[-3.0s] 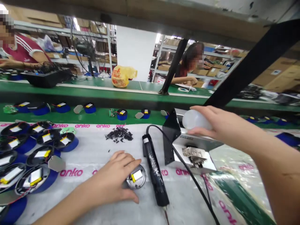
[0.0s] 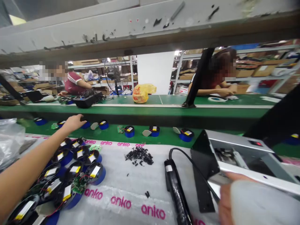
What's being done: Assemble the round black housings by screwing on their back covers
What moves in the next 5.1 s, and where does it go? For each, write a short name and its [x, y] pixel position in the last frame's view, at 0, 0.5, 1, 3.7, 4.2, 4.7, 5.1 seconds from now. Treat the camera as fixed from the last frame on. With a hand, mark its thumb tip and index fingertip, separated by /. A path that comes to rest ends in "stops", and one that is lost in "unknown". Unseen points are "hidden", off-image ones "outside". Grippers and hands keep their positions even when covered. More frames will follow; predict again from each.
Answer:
white squeeze bottle: hidden outside outside [243, 217] outside outside [221, 224]
round black and blue housing: hidden [83, 121] outside hidden hidden hidden hidden
round black and blue housing: [104, 125] [104, 125] [104, 125] [92, 125] [141, 198] outside outside

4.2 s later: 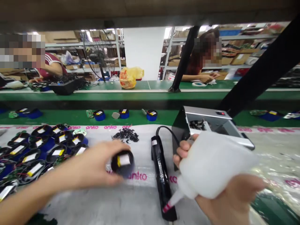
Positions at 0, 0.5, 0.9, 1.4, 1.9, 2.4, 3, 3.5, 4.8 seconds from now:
white squeeze bottle: [213, 166] [192, 169] [186, 168] outside [212, 117] [222, 120] stops
round black and blue housing: [123, 163] [150, 209] [148, 206] [141, 200] [142, 189] [139, 191] [144, 194] [141, 193] [142, 191]
small black plastic piece: hidden hidden hidden hidden hidden hidden hidden [124, 137] [129, 165]
left hand: [117, 172]/[130, 151] outside/[154, 190] outside/[156, 189] [144, 216]/[151, 181] [131, 201]/[141, 175] [122, 170]/[132, 165] [123, 152]/[126, 151] [128, 142]/[130, 144] [129, 166]/[130, 164]
right hand: [267, 178]/[197, 136] [212, 193]/[174, 147] [199, 196]/[169, 149] unknown

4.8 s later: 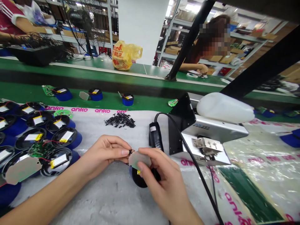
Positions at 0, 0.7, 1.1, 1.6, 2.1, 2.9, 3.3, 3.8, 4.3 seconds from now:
round black and blue housing: [140, 174] [138, 170] [140, 169] [145, 171] stops
left hand: [131, 152]/[131, 150] [135, 152]/[135, 143] [145, 191]/[150, 147] [145, 167]/[152, 156] [151, 163]/[153, 163] [145, 164]/[152, 157] [148, 164]/[152, 158] [149, 162]/[151, 157] [148, 161]/[153, 157]
right hand: [142, 162]/[137, 152] [146, 162]/[129, 144] [150, 172]/[146, 155] [154, 181]/[152, 164] [155, 182]/[154, 163] [151, 182]/[142, 169] [151, 175]/[143, 164] [153, 176]/[145, 166] [152, 172]/[145, 161]

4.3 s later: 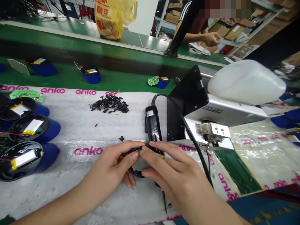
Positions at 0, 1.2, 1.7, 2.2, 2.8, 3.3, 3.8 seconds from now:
round black and blue housing: [139, 162] hidden hidden [141, 164] [139, 166] [137, 167] [130, 167]
round black back cover: hidden [227, 104] [227, 109] [274, 204] [163, 171] [158, 176] [137, 171]
right hand: [148, 166]/[140, 153] [221, 103]/[222, 98] [216, 112]/[217, 106] outside/[260, 185] [163, 184]/[159, 154] [161, 183]/[150, 159] [144, 186]/[129, 156]

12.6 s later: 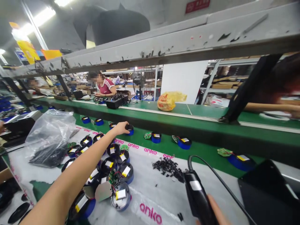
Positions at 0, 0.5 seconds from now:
left hand: [131, 128]/[130, 125] [127, 122]/[125, 119]

